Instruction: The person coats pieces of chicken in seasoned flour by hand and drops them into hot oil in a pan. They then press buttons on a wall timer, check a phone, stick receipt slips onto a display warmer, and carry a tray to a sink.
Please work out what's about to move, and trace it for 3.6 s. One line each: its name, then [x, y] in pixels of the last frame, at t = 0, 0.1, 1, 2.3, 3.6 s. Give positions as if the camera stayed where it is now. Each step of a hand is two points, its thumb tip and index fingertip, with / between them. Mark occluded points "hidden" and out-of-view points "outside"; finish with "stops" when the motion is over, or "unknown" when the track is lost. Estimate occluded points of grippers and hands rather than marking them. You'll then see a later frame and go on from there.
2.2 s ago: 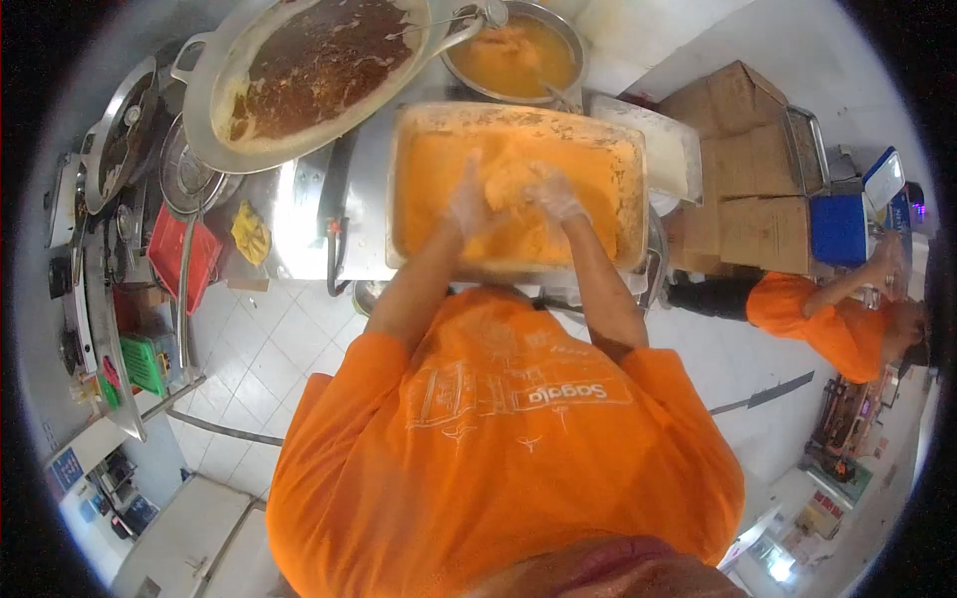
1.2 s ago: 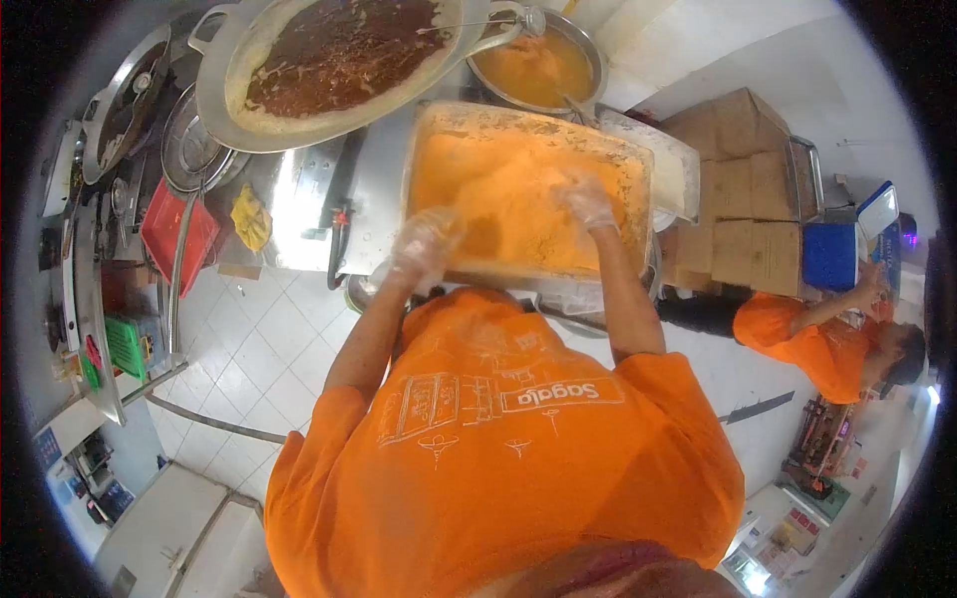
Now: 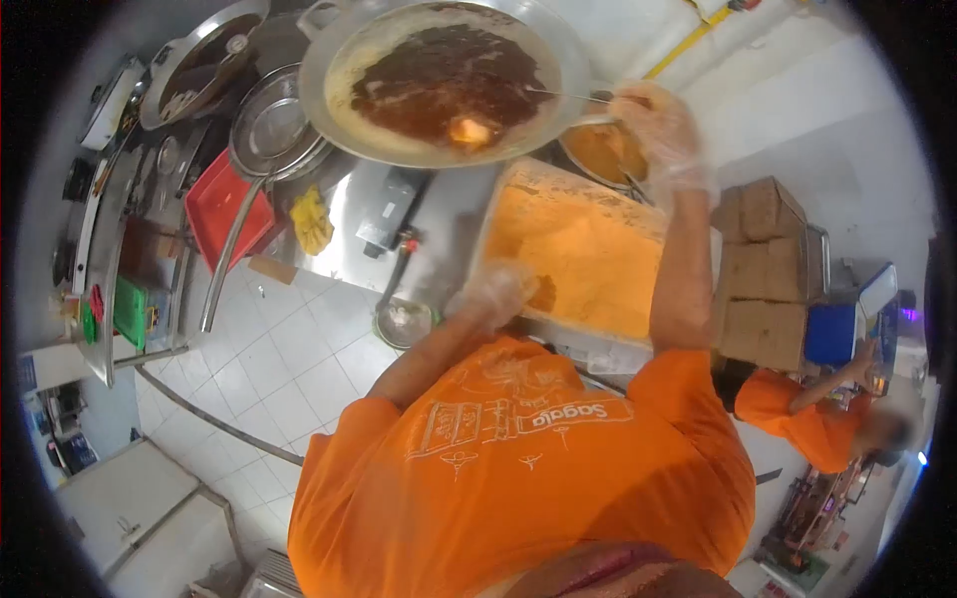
long-handled wire strainer: [627, 173] [627, 173] [626, 157] [650, 180] [646, 170]
batch of raw chicken pieces: [616, 147] [616, 147] [620, 131] [655, 147] [652, 148]
left hand: [518, 298]/[525, 286] [517, 299]/[528, 282] [557, 284]/[541, 273] [546, 286]/[533, 278] [552, 288]/[533, 278]
right hand: [618, 107]/[615, 98] [672, 140]/[673, 139] [629, 172]/[623, 179] [671, 199]/[664, 204] [667, 202]/[661, 208]

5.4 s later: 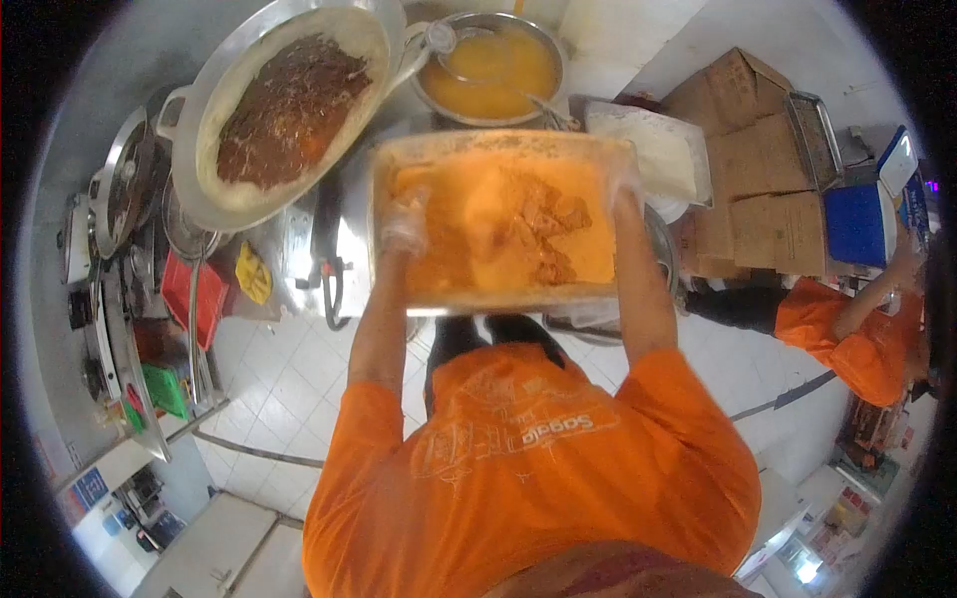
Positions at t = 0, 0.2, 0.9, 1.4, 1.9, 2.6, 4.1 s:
batch of raw chicken pieces: [544, 224] [544, 224] [542, 232] [534, 215] [524, 235] [533, 235] [520, 230]
left hand: [424, 196]/[418, 197] [458, 176]/[448, 163] [460, 217]/[459, 210] [476, 182]/[474, 164] [516, 228]/[509, 215] [462, 217]/[462, 217] [462, 213]/[455, 209]
right hand: [584, 150]/[588, 150] [572, 178]/[576, 177] [565, 219]/[558, 207] [565, 182]/[566, 180] [548, 245]/[546, 237] [567, 226]/[561, 223] [561, 216]/[557, 221]

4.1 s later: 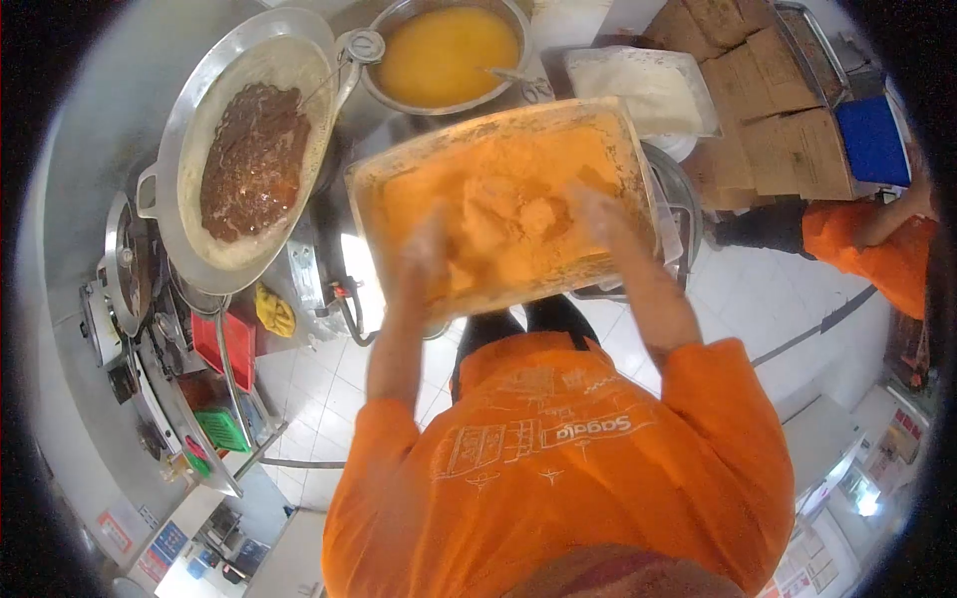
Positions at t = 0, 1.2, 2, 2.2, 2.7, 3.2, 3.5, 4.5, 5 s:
batch of raw chicken pieces: [519, 212] [490, 219] [500, 228] [498, 213] [505, 241] [490, 206] [489, 231] [483, 233] [473, 219]
left hand: [456, 209]/[449, 204] [461, 214]/[468, 203] [492, 230]/[493, 216] [436, 206]/[440, 194] [461, 238]/[469, 232] [446, 186]/[443, 179] [443, 226]/[448, 213] [463, 216]/[462, 210] [457, 181]/[461, 194]
right hand: [559, 188]/[558, 191] [511, 213]/[514, 202] [525, 247]/[521, 232] [555, 199]/[557, 190] [530, 238]/[529, 224] [509, 160]/[518, 162] [505, 213]/[512, 199] [495, 216]/[499, 207] [485, 207]/[478, 187]

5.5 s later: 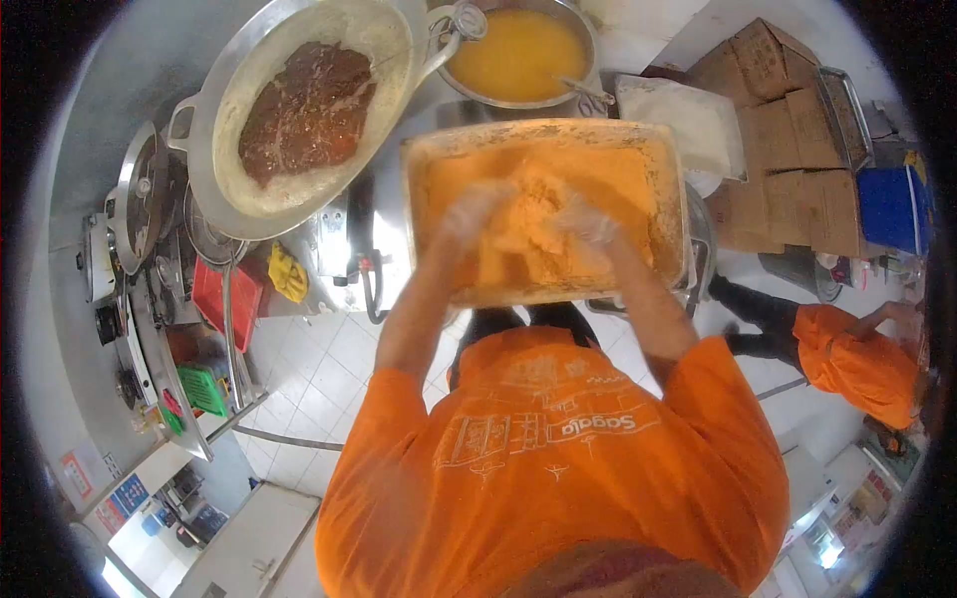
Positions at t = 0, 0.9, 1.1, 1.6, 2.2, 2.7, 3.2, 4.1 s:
left hand: [498, 196]/[504, 192] [510, 224]/[524, 211] [502, 181]/[507, 175] [510, 214]/[501, 205] [499, 227]/[497, 205] [511, 224]/[506, 225] [507, 243]/[504, 220] [518, 237]/[510, 224]
right hand: [560, 211]/[549, 197] [564, 223]/[564, 212] [580, 190]/[580, 174] [540, 220]/[545, 208] [541, 223]/[545, 197] [549, 239]/[536, 215] [523, 216]/[523, 197] [551, 204]/[544, 191]

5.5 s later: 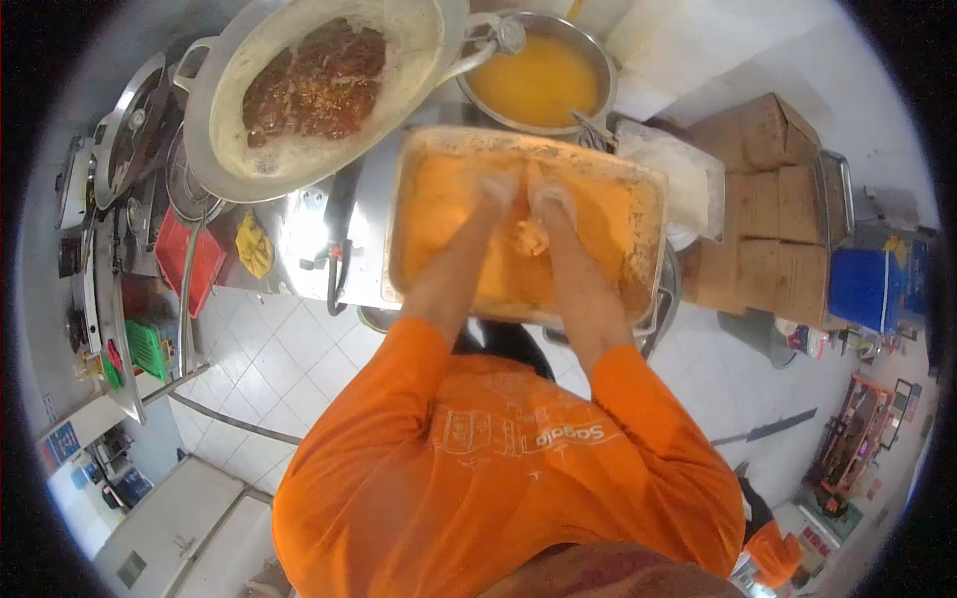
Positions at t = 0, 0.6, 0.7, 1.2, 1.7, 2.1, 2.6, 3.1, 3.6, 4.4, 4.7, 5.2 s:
batch of raw chicken pieces: [526, 221] [528, 214] [534, 218] [533, 229] [535, 236] [526, 212] [513, 222] [527, 227] [521, 240] [503, 203] [532, 245] [531, 226]
left hand: [512, 181]/[498, 164] [491, 235]/[485, 225] [497, 230]/[489, 221] [507, 209]/[501, 200] [518, 236]/[510, 223] [512, 189]/[496, 196] [507, 255]/[508, 235] [501, 179]/[500, 165] [475, 229]/[486, 216] [483, 175]/[482, 159] [465, 208]/[474, 196] [477, 196]/[469, 186]
right hand: [538, 176]/[550, 178] [550, 222]/[548, 197] [571, 223]/[570, 199] [554, 230]/[561, 203] [552, 235]/[561, 221] [553, 195]/[554, 198] [537, 247]/[531, 260] [569, 199]/[570, 200] [556, 249]/[568, 222] [526, 187]/[526, 184] [570, 230]/[569, 220] [572, 211]/[580, 202]

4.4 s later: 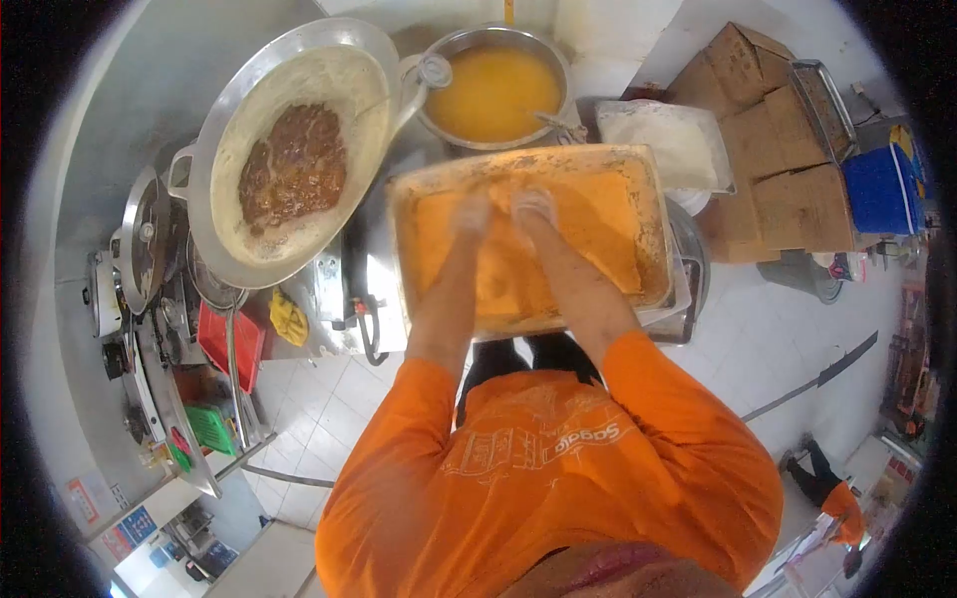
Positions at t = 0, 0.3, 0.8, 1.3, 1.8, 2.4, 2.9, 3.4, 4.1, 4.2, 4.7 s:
batch of raw chicken pieces: [504, 221] [538, 255] [529, 238] [518, 251] [537, 231] [530, 227] [530, 245] [530, 245] [530, 229] [534, 232] [524, 244]
left hand: [476, 201]/[471, 186] [460, 239]/[467, 226] [469, 224]/[460, 216] [479, 240]/[478, 242] [492, 248]/[483, 236] [497, 249]/[495, 239] [442, 257]/[449, 239] [455, 267]/[459, 248] [477, 225]/[476, 226] [473, 242]/[476, 233] [478, 254]/[482, 247]
right hand: [519, 200]/[519, 197] [569, 230]/[568, 220] [562, 212]/[570, 200] [548, 260]/[548, 223] [567, 238]/[573, 215] [562, 226]/[573, 227] [585, 225]/[593, 217] [573, 215]/[580, 213] [545, 206]/[547, 197] [573, 202]/[573, 192] [583, 215]/[584, 195]

